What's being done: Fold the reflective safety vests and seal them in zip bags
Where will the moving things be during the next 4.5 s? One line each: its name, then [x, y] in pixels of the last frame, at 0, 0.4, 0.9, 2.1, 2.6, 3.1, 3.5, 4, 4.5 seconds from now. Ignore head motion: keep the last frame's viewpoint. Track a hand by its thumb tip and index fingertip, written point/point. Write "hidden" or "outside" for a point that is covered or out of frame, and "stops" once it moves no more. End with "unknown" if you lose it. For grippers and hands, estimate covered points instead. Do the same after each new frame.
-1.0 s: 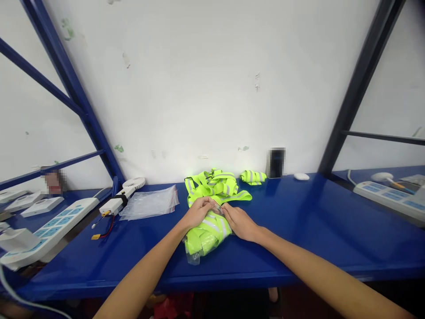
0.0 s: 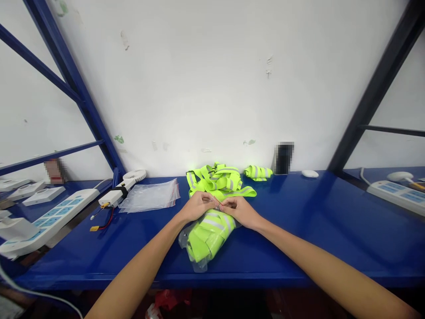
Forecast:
zip bag with folded safety vest: [209, 236] [210, 235] [211, 235] [214, 223] [220, 244] [219, 255] [220, 254] [221, 252] [223, 250]
left hand: [221, 205]/[220, 207] [222, 203]/[220, 206] [222, 203]/[222, 206] [214, 191]/[214, 192] [219, 208]/[215, 219] [215, 224]/[214, 220] [219, 214]/[216, 220] [221, 215]/[218, 218] [222, 211]/[219, 216]
right hand: [219, 208]/[219, 211] [221, 208]/[221, 209] [222, 208]/[221, 209] [233, 194]/[234, 201] [223, 208]/[226, 214] [223, 212]/[223, 217] [223, 214]/[225, 217] [224, 210]/[223, 215] [224, 208]/[223, 212]

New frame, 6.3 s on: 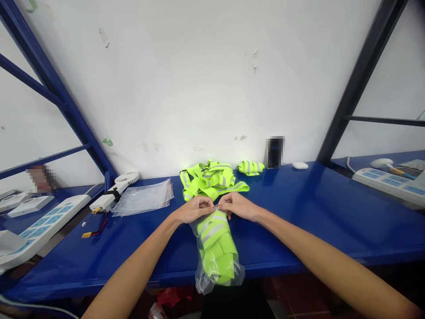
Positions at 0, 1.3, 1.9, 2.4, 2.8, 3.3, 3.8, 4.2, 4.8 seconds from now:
zip bag with folded safety vest: [216, 249] [220, 261] [273, 230] [312, 206] [294, 187] [293, 192] [283, 179] [253, 160] [272, 178]
neon reflective strap vest: [207, 180] [207, 180] [207, 180] [207, 180] [207, 180] [207, 180] [207, 180] [215, 183] [212, 184]
left hand: [217, 210]/[213, 214] [223, 218]/[216, 224] unknown
right hand: [218, 208]/[220, 213] [220, 218]/[232, 220] unknown

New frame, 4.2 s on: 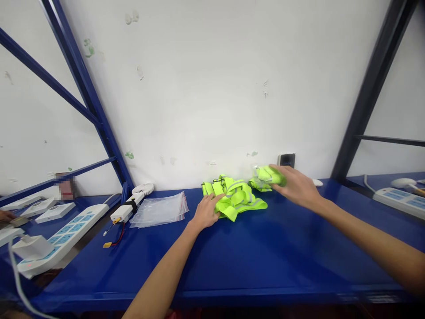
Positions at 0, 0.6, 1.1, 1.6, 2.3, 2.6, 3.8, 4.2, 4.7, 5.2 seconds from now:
zip bag with folded safety vest: [269, 176] [288, 195] [303, 199] stops
neon reflective strap vest: [231, 198] [229, 199] [214, 198] [211, 173] [214, 200] [206, 189] [230, 217] [235, 215] [229, 173] [226, 203]
left hand: [220, 211]/[224, 195] [216, 203]/[219, 194] [192, 190]/[196, 184] [171, 121]/[174, 121] [182, 138]/[192, 136] [157, 126]/[168, 116] [231, 179]/[219, 163] [240, 212]/[239, 199] [206, 181]/[206, 180] [224, 183]/[229, 174]
right hand: [274, 183]/[271, 167] [288, 199]/[290, 187] [229, 215]/[221, 203] [235, 190]/[238, 205] [228, 222]/[227, 203] [228, 218]/[220, 203] [209, 143]/[205, 146] [239, 121]/[237, 124] [255, 149]/[242, 146] unknown

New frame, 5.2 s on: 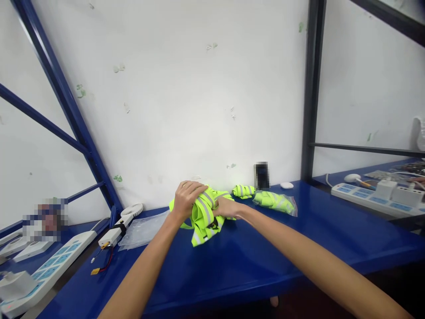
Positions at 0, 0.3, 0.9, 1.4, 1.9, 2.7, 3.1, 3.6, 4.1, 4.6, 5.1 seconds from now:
neon reflective strap vest: [203, 213] [206, 197] [209, 200] [211, 200] [218, 220] [217, 221] [219, 223] [219, 223] [222, 222] [214, 227] [215, 228]
left hand: [203, 195]/[207, 187] [193, 200]/[202, 189] [208, 212]/[201, 194] [220, 204]/[218, 194] [221, 215]/[221, 207] [218, 211]/[214, 201] [220, 216]/[219, 207] [224, 222]/[209, 200] [225, 222]/[215, 207] [210, 204]/[207, 208] [211, 204]/[207, 205]

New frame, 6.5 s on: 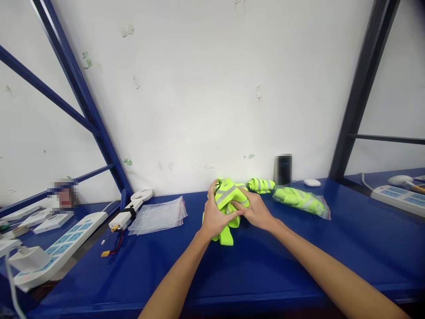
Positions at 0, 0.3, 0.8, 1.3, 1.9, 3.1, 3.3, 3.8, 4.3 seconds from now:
neon reflective strap vest: [228, 207] [232, 207] [235, 208] [235, 216] [224, 211] [233, 194] [230, 197] [229, 202] [213, 198]
left hand: [240, 211]/[217, 181] [238, 215]/[225, 187] [240, 215]/[224, 188] [238, 214]/[225, 187] [217, 192]/[205, 181] [234, 201]/[222, 186] [230, 201]/[223, 184] [234, 209]/[216, 178] [211, 191]/[199, 183]
right hand: [233, 203]/[228, 189] [237, 200]/[235, 202] [243, 190]/[232, 196] [233, 201]/[220, 214] [238, 202]/[227, 194] [240, 196]/[242, 183] [239, 200]/[238, 188] [234, 198]/[231, 209] [223, 194]/[218, 184]

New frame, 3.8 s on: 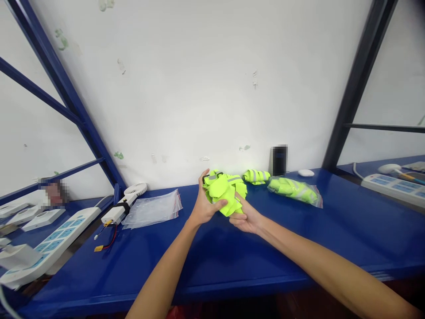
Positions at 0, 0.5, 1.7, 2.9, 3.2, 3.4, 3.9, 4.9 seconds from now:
neon reflective strap vest: [222, 193] [207, 190] [219, 193] [231, 198] [230, 201] [225, 205] [225, 207] [230, 203]
clear zip bag: [153, 209] [153, 209] [153, 209] [154, 208] [165, 203] [183, 204] [189, 204] [196, 206]
left hand: [228, 200]/[209, 170] [204, 183]/[192, 176] [210, 195]/[201, 185] [173, 195]/[174, 194] [181, 196]/[182, 198] [194, 197]/[196, 199] [201, 197]/[205, 197] [218, 217]/[211, 196]
right hand: [228, 190]/[225, 200] [216, 185]/[212, 176] [215, 198]/[212, 188] [228, 196]/[228, 192] [225, 200]/[225, 197] [224, 202]/[223, 200] [224, 204]/[221, 200] [228, 201]/[225, 197]

